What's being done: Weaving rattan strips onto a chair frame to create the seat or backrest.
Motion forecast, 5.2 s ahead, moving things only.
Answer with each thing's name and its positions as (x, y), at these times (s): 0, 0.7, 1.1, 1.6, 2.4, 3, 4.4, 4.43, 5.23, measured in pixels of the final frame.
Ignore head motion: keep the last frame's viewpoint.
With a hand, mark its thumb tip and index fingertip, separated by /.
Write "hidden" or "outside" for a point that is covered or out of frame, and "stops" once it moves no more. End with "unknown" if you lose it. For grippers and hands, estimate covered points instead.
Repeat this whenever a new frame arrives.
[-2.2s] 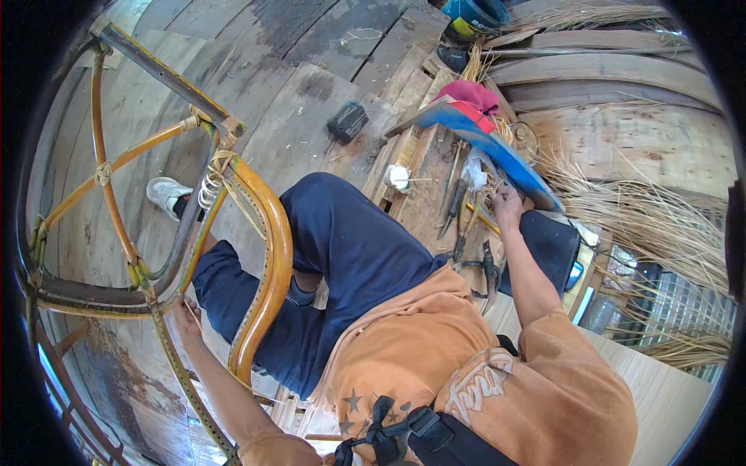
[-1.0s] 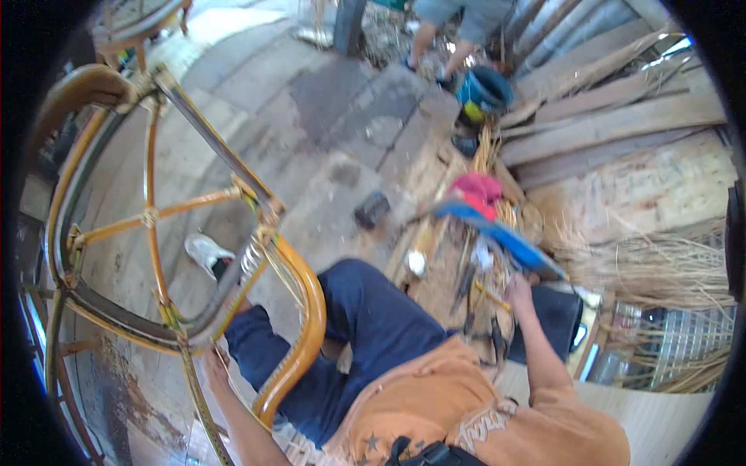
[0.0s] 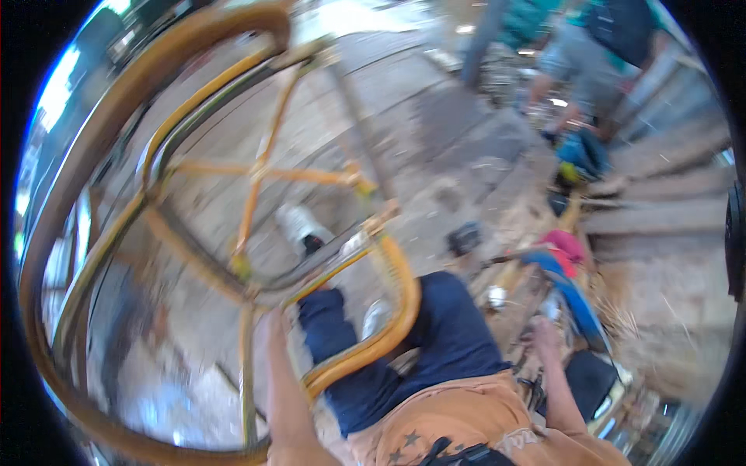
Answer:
long thin rattan strip: (292, 337) (312, 358) (312, 355) (312, 354) (310, 356) (272, 326) hidden hidden (287, 363)
large black-handled scissors: (517, 386) (517, 386) (517, 386) (517, 386) (517, 386) (517, 386) (515, 400) (517, 404) (501, 376)
left hand: (284, 310)/(285, 317) (290, 306)/(294, 308) (289, 305)/(295, 305) (288, 302)/(294, 307) (288, 303)/(294, 305) (267, 304)/(271, 311) (278, 310)/(282, 316) (279, 310)/(282, 315) (298, 405)/(305, 409)
right hand: (532, 319)/(528, 322) (291, 286)/(292, 288) (292, 291)/(293, 291) (291, 293)/(292, 293) (288, 294)/(288, 293) (509, 233)/(505, 224) (515, 402)/(521, 404) (518, 408)/(524, 410) (502, 368)/(489, 352)

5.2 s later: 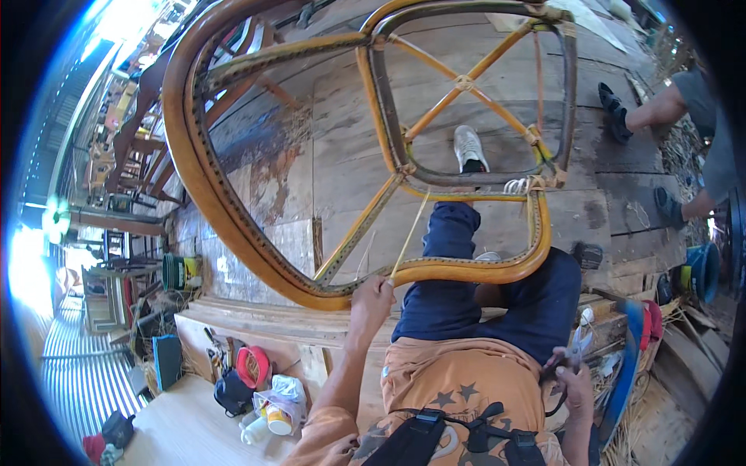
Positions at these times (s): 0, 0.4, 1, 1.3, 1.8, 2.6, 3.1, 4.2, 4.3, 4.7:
long thin rattan strip: (407, 241) (396, 253) (391, 260) (391, 260) (383, 309) (537, 336) (536, 319) (563, 318) (563, 319) (491, 307)
large black-handled scissors: (557, 373) (480, 304) (409, 306) (398, 302) (462, 325) (607, 422) stops
left hand: (387, 281)/(388, 289) (369, 302)/(369, 307) (363, 305)/(366, 310) (362, 304)/(365, 309) (404, 325)/(403, 327) (527, 341)/(544, 314) (414, 332)/(409, 331) (543, 321)/(544, 310) (553, 322)/(550, 321) (500, 327)/(496, 331)
right hand: (560, 369)/(559, 349) (476, 314)/(483, 320) (406, 318)/(426, 320) (393, 317)/(409, 318) (468, 336)/(478, 334) (541, 354)/(542, 341) (630, 290)/(624, 291) (590, 303)/(580, 305) (585, 309)/(576, 309) (649, 364)/(649, 363)

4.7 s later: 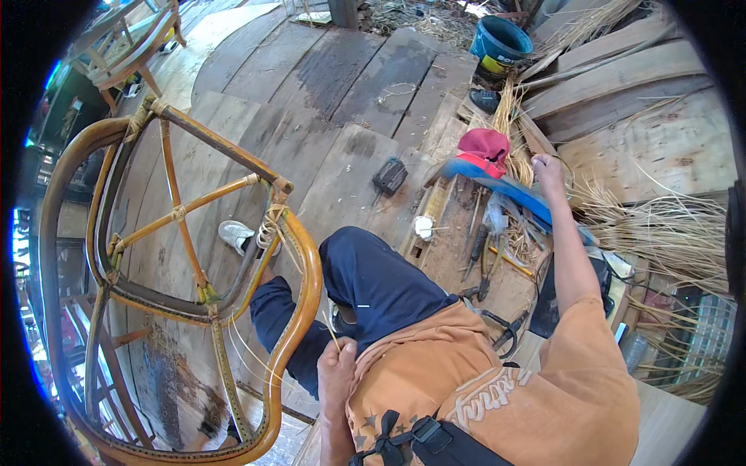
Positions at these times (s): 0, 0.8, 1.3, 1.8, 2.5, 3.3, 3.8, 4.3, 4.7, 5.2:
long thin rattan strip: (333, 338) (340, 334) (337, 332) (371, 272) (325, 333) outside (329, 458) (342, 361) (311, 392) (305, 427)
left hand: (350, 344)/(356, 346) (354, 339)/(361, 345) (357, 333)/(369, 334) (367, 334)/(370, 333) (331, 418)/(339, 421) outside (340, 402)/(341, 399) (347, 412)/(340, 401) outside (294, 451)/(288, 446)
right hand: (529, 161)/(529, 160) (523, 167)/(522, 171) (546, 203)/(539, 207) (369, 296)/(369, 297) (326, 218)/(325, 220) (339, 326)/(339, 329) (326, 370)/(326, 373) (327, 256)/(324, 255) (325, 251)/(325, 252) (318, 376)/(307, 373)

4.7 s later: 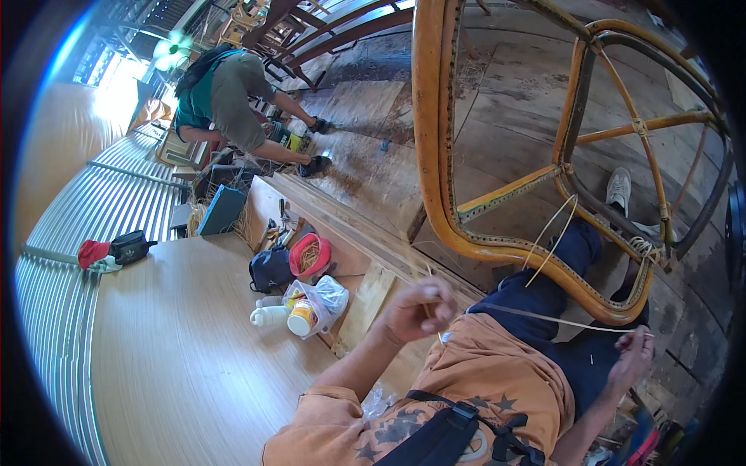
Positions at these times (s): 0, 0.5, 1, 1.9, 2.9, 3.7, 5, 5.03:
long thin rattan strip: (536, 316) (509, 315) (563, 341) (580, 334) (597, 355) (597, 354) (606, 355) (604, 357)
knife with black wrapped handle: hidden hidden hidden hidden hidden (591, 422) (582, 398) (580, 400)
left hand: (429, 294)/(446, 292) (490, 309)/(496, 301) (547, 350)/(551, 342) (552, 344)/(545, 347) (568, 356)/(561, 358) (566, 358)/(562, 359) (577, 358)/(575, 359) (578, 358)/(575, 360)
right hand: (639, 327)/(636, 324) (561, 332)/(565, 319) (600, 332)/(599, 331) (530, 455)/(533, 454) outside/(501, 463) (611, 424)/(612, 409) (592, 382)/(588, 366) (593, 380)/(589, 363)

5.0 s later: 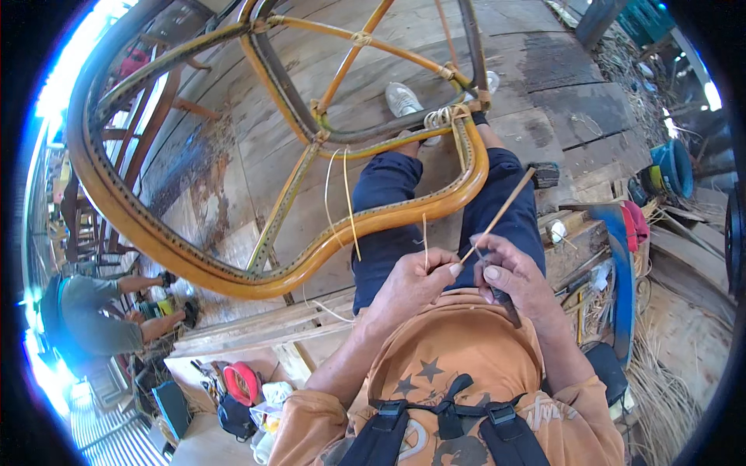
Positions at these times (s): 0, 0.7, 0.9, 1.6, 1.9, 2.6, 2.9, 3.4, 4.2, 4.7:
long thin rattan strip: (480, 239) (461, 250) (466, 250) (464, 256) (453, 236) (457, 236) (429, 272) (387, 275) (425, 273) (433, 234)
knife with black wrapped handle: (499, 291) (500, 255) (503, 256) (503, 261) (451, 271) (447, 272) (479, 248) (581, 238) hidden hidden
left hand: (456, 267)/(458, 268) (429, 276)/(435, 284) (435, 282)/(436, 286) (436, 283)/(435, 280) (429, 284)/(431, 277) (415, 283)/(415, 289) (387, 306)/(387, 316) (350, 332)/(353, 344) (407, 306)/(407, 305) (408, 235)/(404, 225)
right hand: (488, 268)/(472, 257) (513, 223)/(484, 225) (517, 227)/(487, 226) (507, 248)/(479, 235) (449, 274)/(437, 261) (437, 271)/(431, 273) (469, 243)/(460, 248) (581, 237)/(580, 236) (460, 220)/(459, 212) (448, 207)/(444, 201)

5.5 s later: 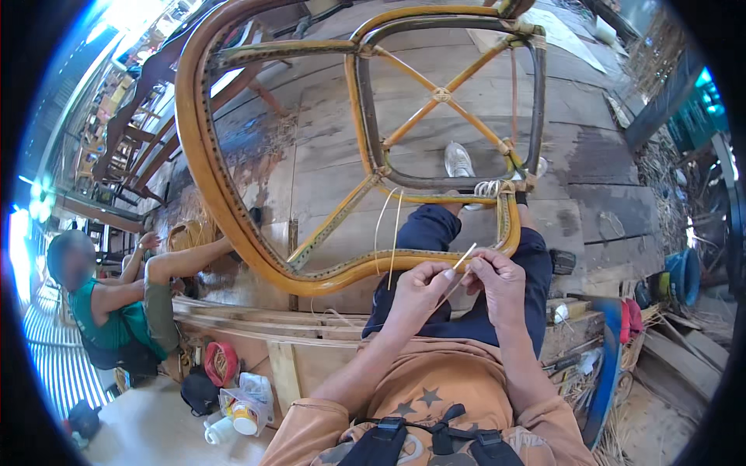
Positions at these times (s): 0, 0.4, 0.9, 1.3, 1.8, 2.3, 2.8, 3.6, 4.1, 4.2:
long thin rattan strip: (457, 266) (464, 265) (482, 255) (497, 251) (500, 254) (498, 264) (491, 277) (553, 295) stops
left hand: (452, 274)/(457, 274) (461, 271)/(460, 265) (480, 263)/(481, 256) (499, 253)/(501, 253) (497, 259)/(497, 248) (494, 269)/(494, 264) (488, 279)/(484, 279) (551, 296)/(545, 299) stops
right hand: (477, 259)/(472, 254) (476, 256)/(471, 256) (493, 252)/(493, 249) (507, 244)/(511, 237) (508, 249)/(511, 246) (511, 261)/(514, 258) (543, 296)/(539, 295) (566, 330)/(564, 329) (559, 335)/(561, 332) (560, 335)/(560, 334)

